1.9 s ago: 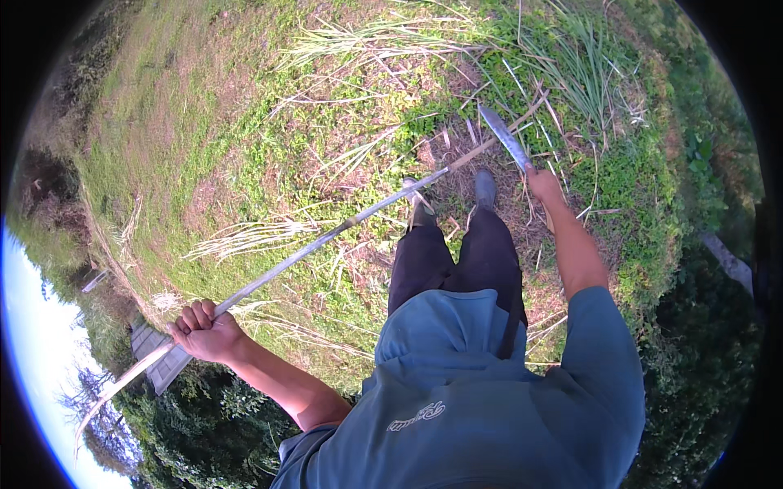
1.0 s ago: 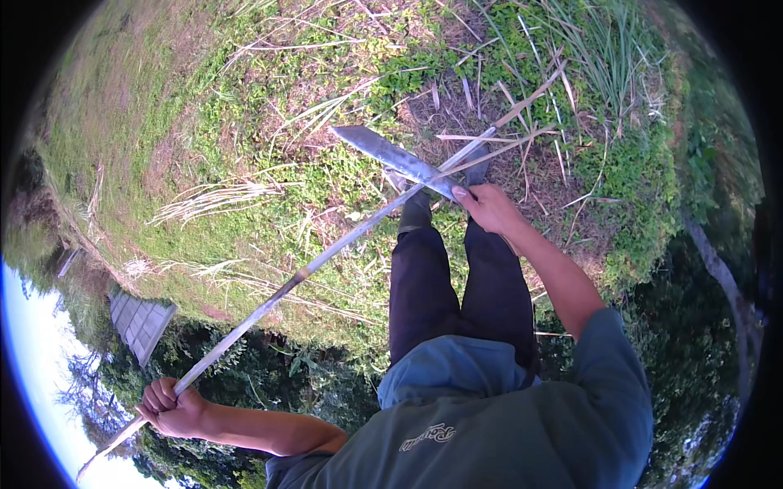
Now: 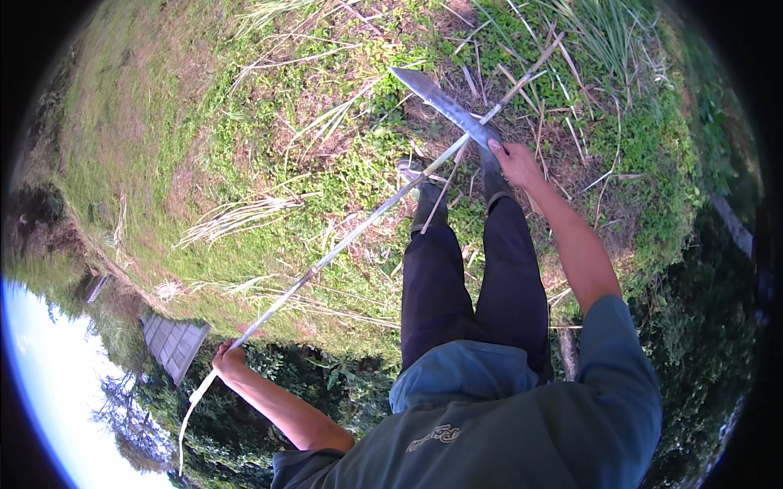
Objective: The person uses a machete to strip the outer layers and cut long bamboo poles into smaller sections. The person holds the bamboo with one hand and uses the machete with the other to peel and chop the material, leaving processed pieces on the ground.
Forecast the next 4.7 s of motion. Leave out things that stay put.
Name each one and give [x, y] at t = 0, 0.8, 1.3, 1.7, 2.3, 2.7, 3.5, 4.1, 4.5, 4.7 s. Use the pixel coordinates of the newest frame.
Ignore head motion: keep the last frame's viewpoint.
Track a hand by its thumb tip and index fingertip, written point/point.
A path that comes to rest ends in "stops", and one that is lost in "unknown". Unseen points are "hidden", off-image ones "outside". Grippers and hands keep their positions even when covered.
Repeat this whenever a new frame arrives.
machete with wooden handle: [465, 120] [551, 105] [544, 78] [543, 81] [421, 130] [526, 68] [474, 135] [513, 101] [507, 103] [516, 100]
long thin bamboo pole: [361, 230] [351, 213] [360, 177] [358, 185] [369, 185] [383, 196] [418, 228] [438, 218] [452, 220] [458, 232]
left hand: [222, 351]/[219, 353] [202, 327]/[219, 330] [164, 350]/[188, 359] [154, 346]/[176, 360] [162, 318]/[177, 332] [201, 311]/[203, 314] [284, 325]/[287, 319] [331, 341]/[336, 336] [371, 327]/[372, 328] [377, 329]/[377, 338]
right hand: [491, 143]/[502, 158] [559, 123]/[562, 145] [551, 85]/[564, 104] [548, 92]/[556, 112] [466, 132]/[485, 145] [530, 82]/[539, 106] [503, 143]/[518, 149] [516, 113]/[505, 130] [507, 116]/[502, 136] [521, 113]/[521, 132]

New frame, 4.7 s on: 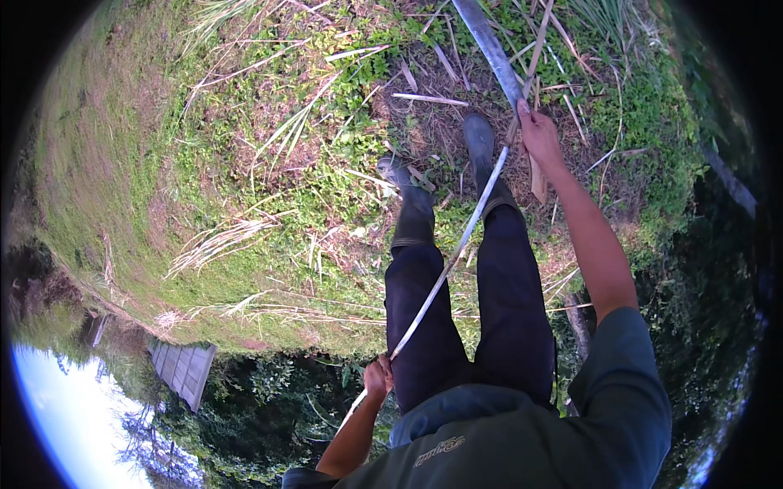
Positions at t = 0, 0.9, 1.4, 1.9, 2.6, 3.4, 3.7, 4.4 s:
machete with wooden handle: [509, 83] [491, 106] [530, 74] [489, 114] [533, 75] [524, 93] [526, 95] hidden
long thin bamboo pole: [458, 252] [440, 227] [439, 228] [439, 227] [466, 243] [465, 240] [479, 218] [324, 204]
left hand: [384, 358]/[387, 365] [391, 355]/[393, 369] [396, 368]/[390, 361] [388, 363]/[383, 364] [378, 353]/[385, 363] [372, 369]/[377, 382] [371, 368]/[373, 374] [379, 313]/[377, 306]
right hand: [519, 100]/[519, 122] [516, 114]/[533, 121] [539, 86]/[551, 104] [515, 122]/[532, 139] [543, 88]/[555, 111] [517, 101]/[503, 117] [510, 104]/[516, 117] unknown

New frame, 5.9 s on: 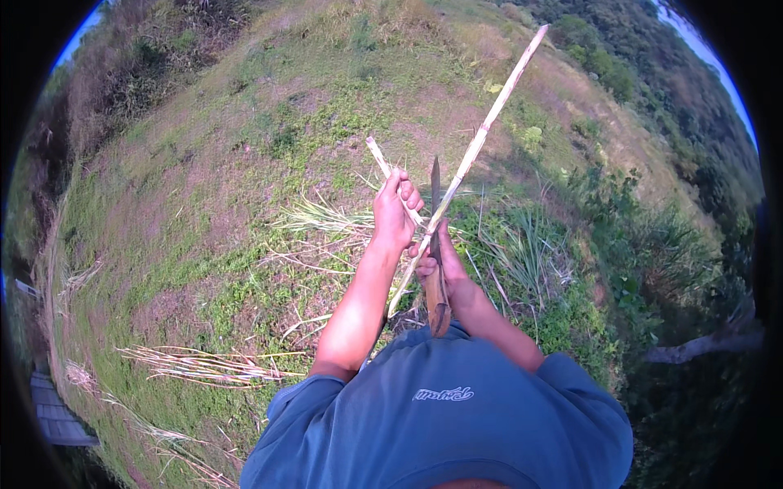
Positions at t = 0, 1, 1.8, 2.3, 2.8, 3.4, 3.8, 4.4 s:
machete with wooden handle: [436, 238] [522, 120] [510, 132] [592, 54] [606, 63] [604, 87] [577, 105] [561, 84]
long thin bamboo pole: [428, 238] [451, 224] [460, 191] [491, 188] [504, 195] [520, 191] [503, 197] [507, 142]
pale bamboo sheath strip: [391, 178] [442, 177] [219, 258] hidden hidden hidden hidden hidden
short brown bamboo sheath piece: hidden hidden hidden hidden hidden [454, 179] [488, 149] hidden
left hand: [404, 171]/[414, 176] [460, 183]/[472, 189] [451, 198]/[455, 193] [492, 190]/[498, 202] [552, 103]/[560, 121] [452, 167]/[458, 170] [488, 157]/[489, 147] [523, 125]/[514, 117]
right hand: [449, 222]/[426, 246] [515, 102]/[504, 104] [502, 118]/[490, 123] [572, 43]/[562, 47] [587, 53]/[580, 56] [590, 81]/[582, 87] [575, 83]/[565, 81] [547, 76]/[542, 76]

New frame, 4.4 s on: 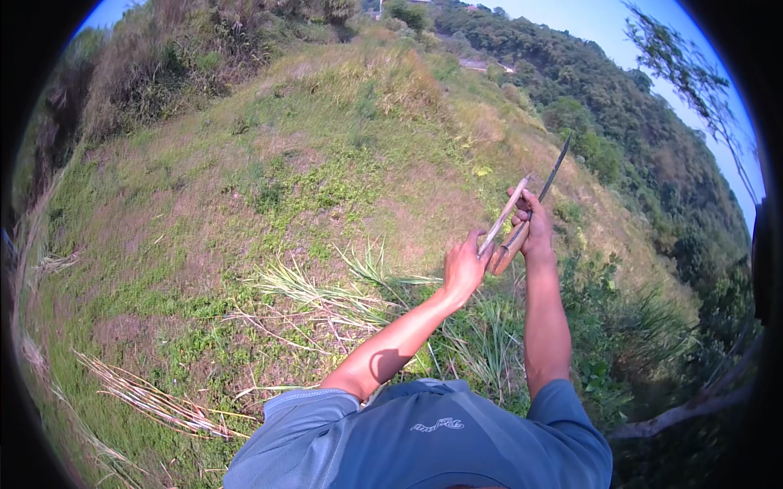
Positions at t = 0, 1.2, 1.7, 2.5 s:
machete with wooden handle: [540, 199] [557, 191] [558, 194] [548, 204]
long thin bamboo pole: [471, 263] [476, 297] [472, 307] [475, 291]
left hand: [490, 247]/[482, 237] [499, 257]/[503, 274] [478, 288]/[491, 297] [480, 286]/[478, 301]
right hand: [525, 191]/[520, 189] [559, 214]/[549, 230] [540, 204]/[539, 209] [538, 223]/[540, 223]

